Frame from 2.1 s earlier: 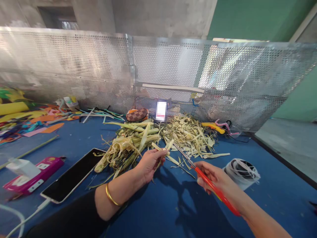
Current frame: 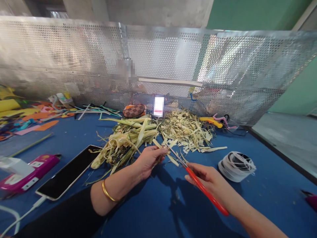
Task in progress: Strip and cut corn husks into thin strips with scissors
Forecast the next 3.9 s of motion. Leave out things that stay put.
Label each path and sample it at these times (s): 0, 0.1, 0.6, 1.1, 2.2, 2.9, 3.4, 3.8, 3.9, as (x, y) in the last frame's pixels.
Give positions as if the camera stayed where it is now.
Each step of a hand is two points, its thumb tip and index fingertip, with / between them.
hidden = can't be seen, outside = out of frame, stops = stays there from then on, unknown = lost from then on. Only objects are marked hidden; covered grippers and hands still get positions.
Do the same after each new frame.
red and yellow scissors: (191, 174) (191, 174) (193, 170) (200, 166) (199, 172) (198, 174) (197, 173) stops
small knotted corn husk piece: (166, 150) (166, 150) (167, 151) (165, 145) (164, 145) (161, 142) (165, 146) stops
left hand: (170, 150)/(167, 152) (170, 150)/(166, 153) (170, 150)/(167, 152) (162, 141)/(165, 143) (164, 140)/(168, 142) (163, 141)/(164, 140) (168, 143)/(168, 144) (170, 145)/(168, 145) (170, 145)/(168, 145)
right hand: (182, 180)/(185, 181) (182, 180)/(183, 181) (183, 176)/(184, 171) (202, 161)/(186, 167) (202, 167)/(185, 177) (200, 172)/(185, 179) (199, 170)/(183, 176) (194, 170)/(182, 176) (193, 170)/(182, 176)

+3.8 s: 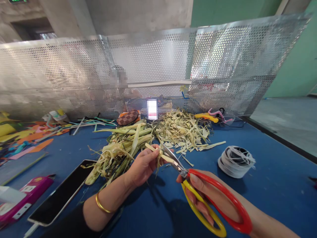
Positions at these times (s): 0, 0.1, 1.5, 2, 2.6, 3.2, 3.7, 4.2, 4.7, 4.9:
red and yellow scissors: (190, 178) (189, 179) (192, 177) (192, 178) (197, 165) (201, 176) (198, 172) (198, 173) (200, 164) (193, 173)
small knotted corn husk piece: (160, 153) (160, 153) (166, 164) (166, 166) (167, 163) (155, 144) (158, 146) stops
left hand: (162, 150)/(161, 150) (163, 150)/(161, 150) (169, 158)/(172, 162) (171, 161)/(172, 164) (170, 163)/(170, 159) (154, 145)/(153, 141) (157, 148)/(156, 144) (157, 148)/(156, 144) (158, 148)/(156, 147) (159, 148)/(158, 148)
right hand: (188, 174)/(178, 181) (186, 174)/(179, 181) (183, 187)/(184, 183) (183, 185)/(183, 185) (187, 170)/(184, 162) (193, 186)/(187, 168) (189, 179)/(185, 166) (191, 179)/(185, 168) (195, 170)/(187, 160) (193, 176)/(182, 172)

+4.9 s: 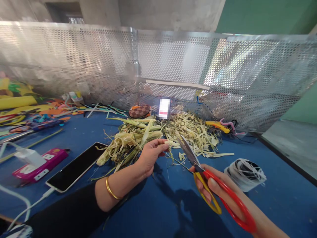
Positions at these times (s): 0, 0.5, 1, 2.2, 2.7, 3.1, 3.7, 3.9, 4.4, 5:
red and yellow scissors: (205, 174) (199, 177) (194, 181) (193, 181) (209, 171) (207, 173) (206, 174) (205, 175) stops
left hand: (171, 144)/(169, 144) (172, 146)/(169, 145) (173, 147)/(169, 146) (173, 149)/(170, 146) (175, 150)/(171, 149) (174, 151)/(171, 148) (170, 151)/(168, 152) (170, 153)/(168, 154) stops
right hand: (206, 177)/(192, 171) (194, 179)/(187, 176) (186, 183)/(186, 174) (184, 182)/(184, 174) (199, 173)/(196, 162) (201, 181)/(198, 162) (201, 183)/(201, 163) (199, 181)/(200, 163) (201, 179)/(200, 163) (206, 177)/(200, 164)

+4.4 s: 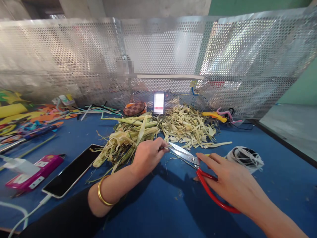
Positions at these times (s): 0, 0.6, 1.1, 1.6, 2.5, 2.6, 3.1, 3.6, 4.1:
red and yellow scissors: (201, 168) (201, 168) (207, 158) (198, 171) stops
small knotted corn husk piece: (166, 145) (166, 144) (169, 146) (169, 144) (184, 142) (185, 143) (185, 147) (183, 144) (183, 146)
left hand: (165, 150)/(165, 150) (166, 150)/(166, 149) (169, 147)/(166, 144) (168, 144)/(167, 142) (181, 137)/(181, 141) (182, 140)/(181, 144) (185, 139)/(184, 145) (184, 139)/(180, 142) (186, 142)/(179, 149)
right hand: (198, 172)/(197, 155) (203, 169)/(197, 156) (207, 161)/(204, 150) (204, 172)/(196, 165) (187, 143)/(189, 148) (187, 144)/(190, 149) (187, 149)/(188, 154) (187, 146)/(186, 150) (182, 150)/(183, 157)

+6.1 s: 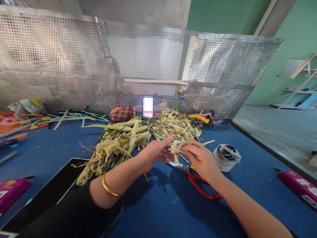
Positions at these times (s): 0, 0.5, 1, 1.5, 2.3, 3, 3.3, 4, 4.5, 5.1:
red and yellow scissors: (192, 172) (192, 172) (191, 172) (191, 170) (190, 158) (191, 158) (192, 157) (206, 147) (203, 149) (187, 157)
small knotted corn husk piece: (176, 147) (177, 148) (164, 137) (162, 132) (167, 137) (170, 141) (171, 141) (178, 146) hidden hidden
left hand: (175, 136)/(178, 151) (180, 147)/(177, 150) (164, 132)/(163, 136) (162, 130)/(160, 133) (164, 136)/(166, 137) (168, 139)/(170, 140) (168, 139)/(169, 140) (178, 144)/(179, 144) (177, 177)/(176, 172) (155, 138)/(157, 138)
right hand: (183, 150)/(180, 155) (183, 150)/(179, 148) (206, 177)/(189, 164) (199, 177)/(185, 164) (181, 162)/(180, 155) (181, 162)/(179, 158) (182, 160)/(182, 158) (197, 145)/(194, 141) (193, 149)/(191, 143) (189, 163)/(184, 153)

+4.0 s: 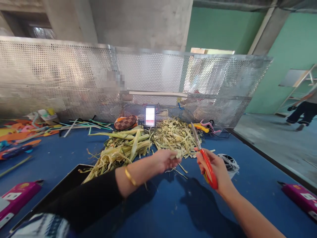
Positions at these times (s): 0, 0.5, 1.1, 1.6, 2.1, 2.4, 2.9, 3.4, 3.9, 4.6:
red and yellow scissors: (203, 155) (201, 157) (187, 166) (173, 173) (183, 167) stops
long pale corn husk leaf: (135, 144) (135, 144) (135, 144) (135, 144) (137, 137) (145, 126) (174, 145) (175, 146) (179, 147) (184, 134)
left hand: (178, 152)/(179, 153) (177, 185)/(176, 180) (155, 146)/(158, 146) (114, 154)/(118, 154) (136, 141)/(135, 143) (142, 129)/(144, 130) (168, 145)/(169, 149) (176, 148)/(173, 153) (170, 148)/(169, 152) (152, 128)/(148, 134)
right hand: (195, 154)/(193, 150) (191, 158)/(190, 152) (188, 172)/(184, 162) (174, 173)/(170, 170) (187, 172)/(183, 161) (188, 173)/(183, 165) (172, 139)/(176, 142) (178, 142)/(179, 149) (185, 143)/(185, 148) (202, 133)/(201, 135)

